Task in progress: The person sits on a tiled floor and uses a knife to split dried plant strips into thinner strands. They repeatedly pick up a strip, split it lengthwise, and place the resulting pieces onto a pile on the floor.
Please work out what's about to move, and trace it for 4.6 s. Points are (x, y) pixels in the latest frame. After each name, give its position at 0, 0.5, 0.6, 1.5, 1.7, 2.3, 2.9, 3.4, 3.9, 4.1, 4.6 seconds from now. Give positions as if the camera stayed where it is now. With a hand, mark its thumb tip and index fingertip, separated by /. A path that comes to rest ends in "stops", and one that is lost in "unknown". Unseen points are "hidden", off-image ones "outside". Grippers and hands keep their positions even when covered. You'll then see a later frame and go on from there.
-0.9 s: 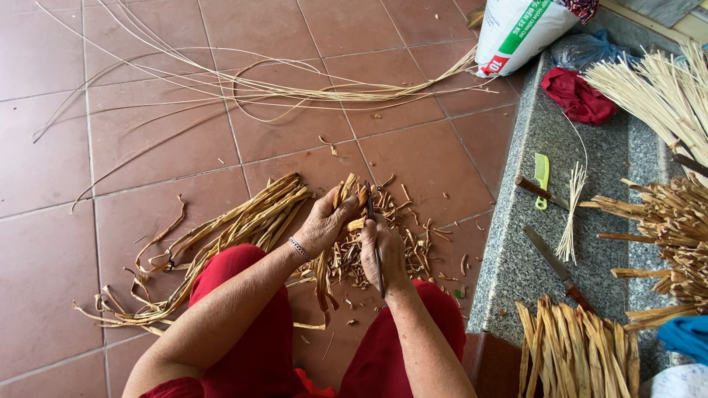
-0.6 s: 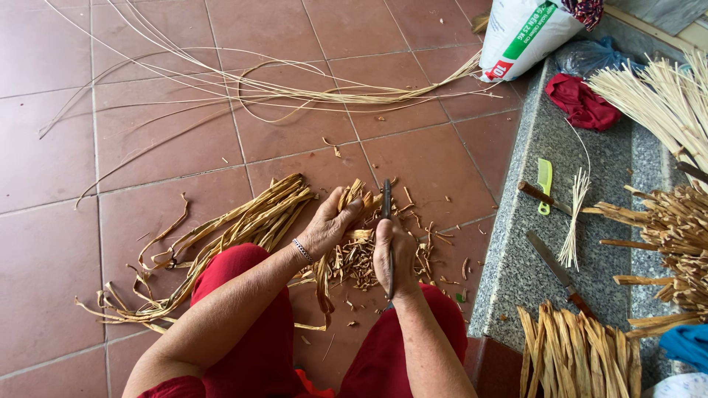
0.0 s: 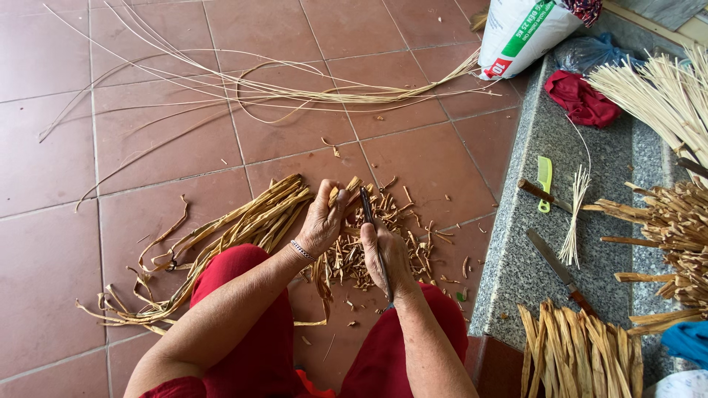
large dark metal scissors: (372, 224) (376, 225) (376, 224) (404, 228) (400, 229) (400, 228) (408, 223) (376, 220) (377, 221) (378, 218) (396, 223)
small bunch of dried tan plant strips: (322, 260) (324, 265) (324, 264) (327, 247) (331, 245) (333, 247) (337, 255) stops
left hand: (345, 193)/(346, 195) (357, 202)/(356, 202) (358, 202)/(357, 201) (366, 215)/(359, 197) (370, 232)/(365, 199) (376, 242)/(364, 225) (367, 219)/(368, 223) (354, 200)/(359, 203) (358, 202)/(359, 208) (359, 202)/(362, 206) (357, 216)/(366, 209)
right hand: (368, 224)/(364, 236) (374, 223)/(367, 231) (375, 223)/(367, 235) (379, 220)/(384, 220) (376, 220)/(379, 220) (380, 222)/(379, 223) (389, 215)/(388, 216) (376, 221)/(365, 221) (379, 223)/(375, 246) (378, 221)/(371, 242) (377, 214)/(377, 216)

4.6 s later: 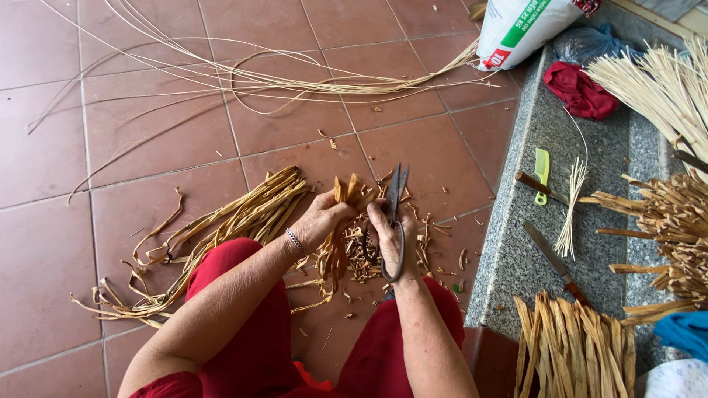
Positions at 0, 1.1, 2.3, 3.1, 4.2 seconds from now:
large dark metal scissors: (393, 216) (394, 212) (493, 249) (533, 268) (529, 274)
small bunch of dried tan plant strips: (334, 243) (339, 247) (429, 236) (461, 249) (477, 252)
left hand: (353, 209)/(362, 202) (368, 212)/(377, 200) (358, 262)/(358, 258) (329, 251)/(316, 251) (388, 283)/(396, 296)
right hand: (374, 207)/(373, 209) (375, 208)/(379, 207) (488, 217)/(494, 215) (532, 237)/(535, 239) (538, 253)/(541, 249)

